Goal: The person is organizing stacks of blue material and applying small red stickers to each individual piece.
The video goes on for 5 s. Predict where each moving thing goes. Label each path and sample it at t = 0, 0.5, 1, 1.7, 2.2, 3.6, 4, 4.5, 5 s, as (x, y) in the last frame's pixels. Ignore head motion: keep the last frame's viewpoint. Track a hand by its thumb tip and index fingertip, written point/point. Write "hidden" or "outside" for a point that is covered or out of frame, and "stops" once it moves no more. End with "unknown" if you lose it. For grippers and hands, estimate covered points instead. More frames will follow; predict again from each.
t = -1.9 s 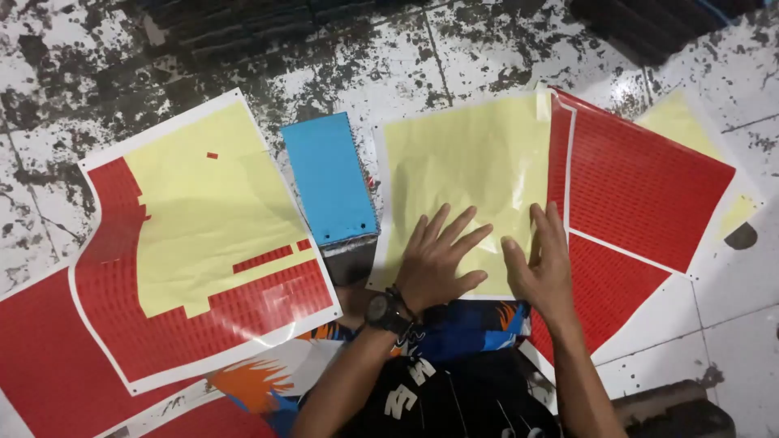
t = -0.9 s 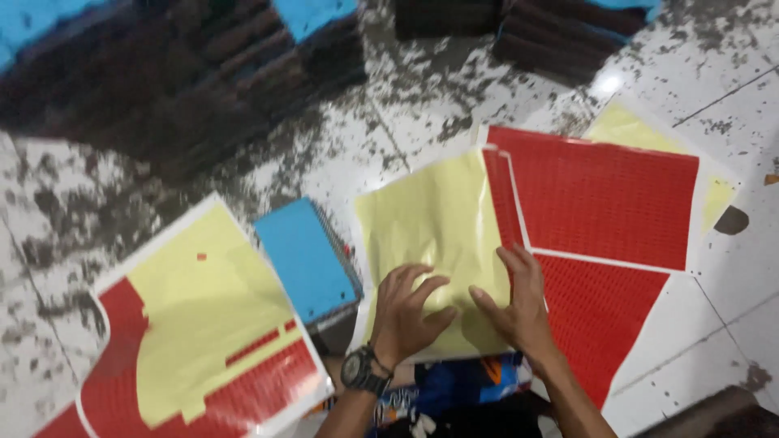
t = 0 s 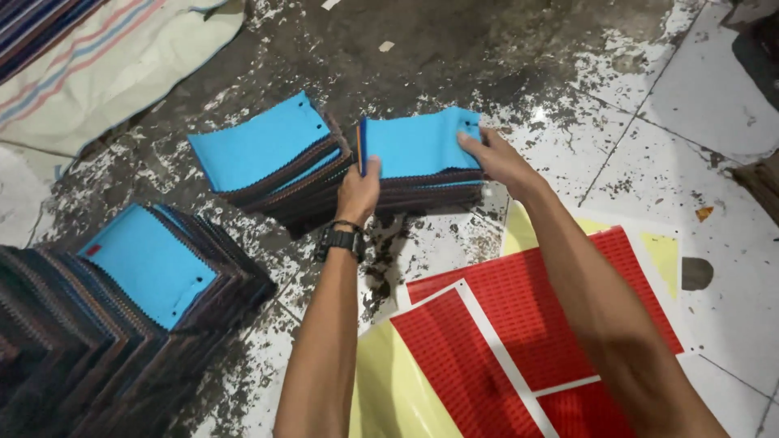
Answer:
bundle of blue-topped fabric swatches: (421, 148) (414, 144) (414, 141) (417, 147) (417, 144) (395, 287) outside outside outside
left hand: (382, 156)/(366, 166) (363, 145)/(355, 159) (365, 150)/(363, 161) (364, 149)/(365, 160) (367, 155)/(358, 172) (385, 300)/(355, 258) outside outside outside
right hand: (445, 131)/(469, 131) (477, 123)/(471, 148) (440, 113)/(456, 126) (455, 122)/(459, 134) (453, 121)/(464, 122) (404, 229)/(386, 223) (261, 437)/(263, 416) outside outside

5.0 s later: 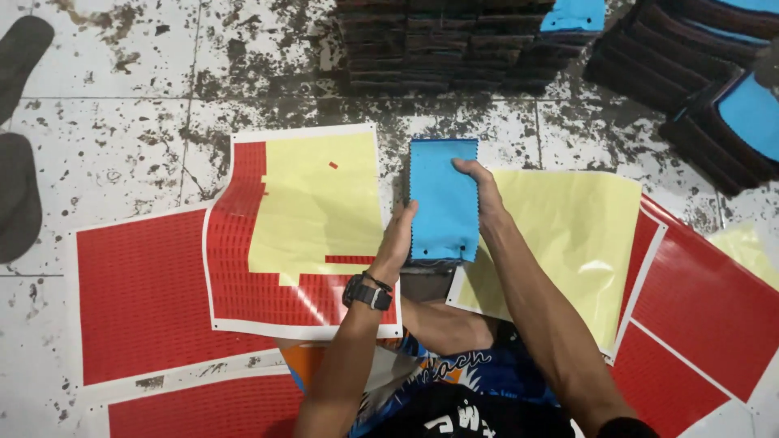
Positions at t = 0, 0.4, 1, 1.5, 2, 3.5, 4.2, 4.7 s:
bundle of blue-topped fabric swatches: (443, 201) (444, 200) (442, 199) (440, 200) (431, 206) (432, 188) stops
bundle of blue-topped fabric swatches: (736, 128) (736, 128) (736, 128) (736, 128) (736, 128) (736, 128) (771, 120) (769, 122)
left hand: (419, 195)/(404, 201) (437, 210)/(401, 205) (415, 177)/(403, 164) (398, 157)/(402, 141) (383, 187)/(387, 178) (544, 103)/(545, 104) (759, 78)/(706, 96) outside/(706, 88)
right hand: (454, 160)/(447, 162) (467, 146)/(467, 153) (484, 203)/(479, 183) (485, 159)/(466, 146) (482, 173)/(467, 157) (622, 145)/(627, 128) outside outside/(769, 157)

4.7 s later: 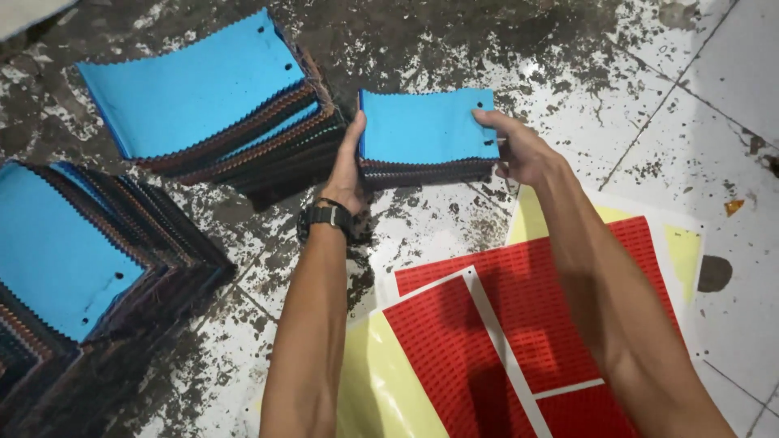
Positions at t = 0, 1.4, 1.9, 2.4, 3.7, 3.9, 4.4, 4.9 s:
bundle of blue-topped fabric swatches: (428, 130) (463, 242) outside outside outside outside outside outside
left hand: (364, 106)/(359, 125) (387, 262)/(378, 230) outside outside/(292, 415) outside outside outside/(305, 434) outside/(291, 422)
right hand: (473, 109)/(473, 134) (549, 227)/(506, 232) outside outside outside outside outside/(437, 416) outside/(446, 383)

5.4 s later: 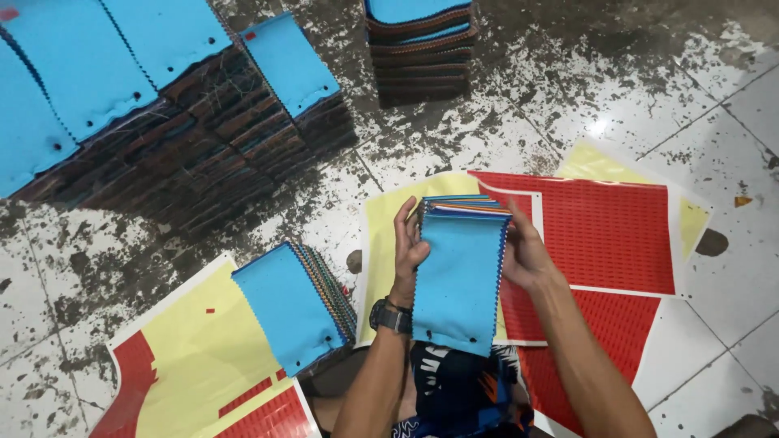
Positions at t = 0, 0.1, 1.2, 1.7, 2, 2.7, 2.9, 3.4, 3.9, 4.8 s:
bundle of blue-topped fabric swatches: (460, 275) (458, 275) (447, 274) (450, 273) (459, 263) (476, 253) (482, 259) (480, 248) (441, 262) (289, 311)
left hand: (419, 242)/(405, 198) (414, 238)/(404, 198) (399, 237)/(393, 199) (405, 233)/(396, 200) (424, 221)/(406, 193) (423, 253)/(433, 252) (434, 259)/(415, 238) (419, 230)/(442, 237) (395, 255)/(419, 248) (220, 297)/(232, 283)
right hand: (511, 195)/(469, 208) (509, 200)/(470, 214) (508, 208)/(481, 207) (510, 202)/(471, 197) (466, 223)/(470, 178) (492, 205)/(502, 218) (492, 205)/(502, 221) (472, 194)/(472, 209) (443, 212)/(428, 215) (286, 253)/(299, 245)

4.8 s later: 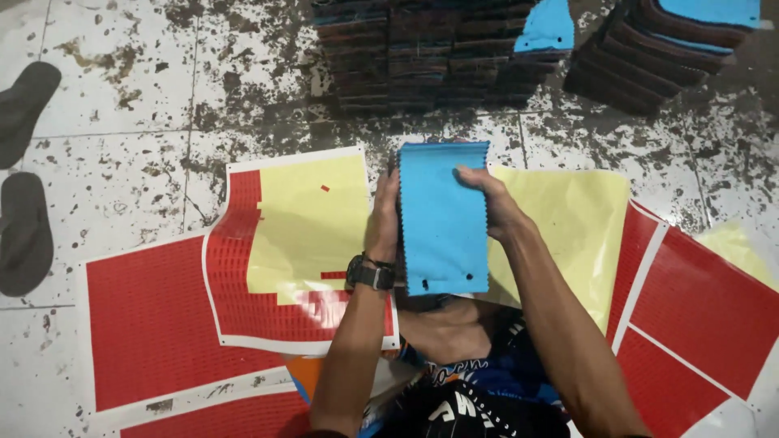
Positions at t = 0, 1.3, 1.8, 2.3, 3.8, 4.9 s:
yellow backing sheet with red stickers: (564, 249) (564, 249) (564, 249) (564, 249) (586, 215) (592, 247)
bundle of blue-topped fabric swatches: (444, 219) (438, 217) (418, 207) (432, 187) (444, 185) (444, 185)
left hand: (396, 174)/(384, 170) (391, 170)/(385, 144) (381, 185)/(391, 166) (384, 144)/(373, 143) (488, 293)/(489, 313) (557, 325)/(558, 282)
right hand: (462, 169)/(451, 170) (501, 164)/(480, 142) (465, 152)/(454, 137) (467, 129)/(462, 111) (526, 294)/(521, 277) (593, 343)/(597, 337)

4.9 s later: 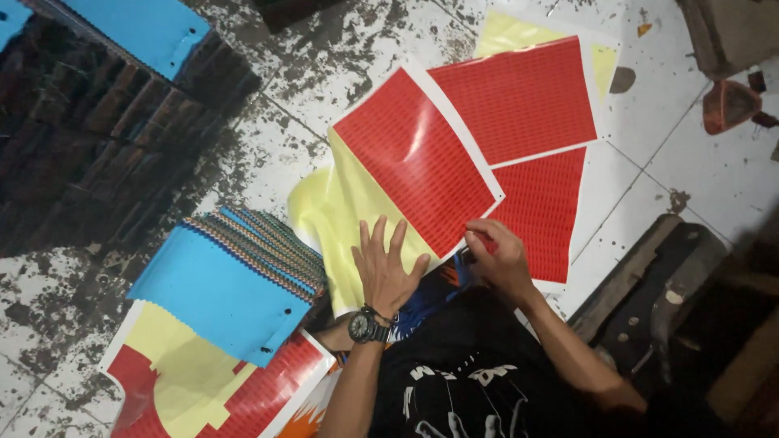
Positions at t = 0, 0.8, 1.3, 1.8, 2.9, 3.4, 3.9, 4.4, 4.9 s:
yellow backing sheet with red stickers: (389, 189) (366, 197) (371, 194) stops
small red sticker: hidden hidden hidden (453, 232) (436, 207) (433, 210) (426, 206) (418, 199) (416, 200)
small red sticker: hidden hidden hidden hidden hidden (455, 231) (443, 226) (434, 212) (430, 202)
left hand: (429, 256)/(404, 221) (445, 235)/(443, 208) (446, 241)/(456, 222) (466, 246)/(453, 227) (458, 242)/(436, 206) (449, 242)/(432, 210) (446, 241)/(424, 205) (446, 243)/(414, 202) (444, 240)/(427, 204)
right hand: (466, 236)/(467, 227) (454, 246)/(462, 231) (453, 243)/(464, 231) (459, 246)/(466, 230) (462, 249)/(462, 232) (452, 240)/(458, 234) (447, 236)/(456, 224) (447, 252)/(446, 235) (446, 231)/(455, 222)

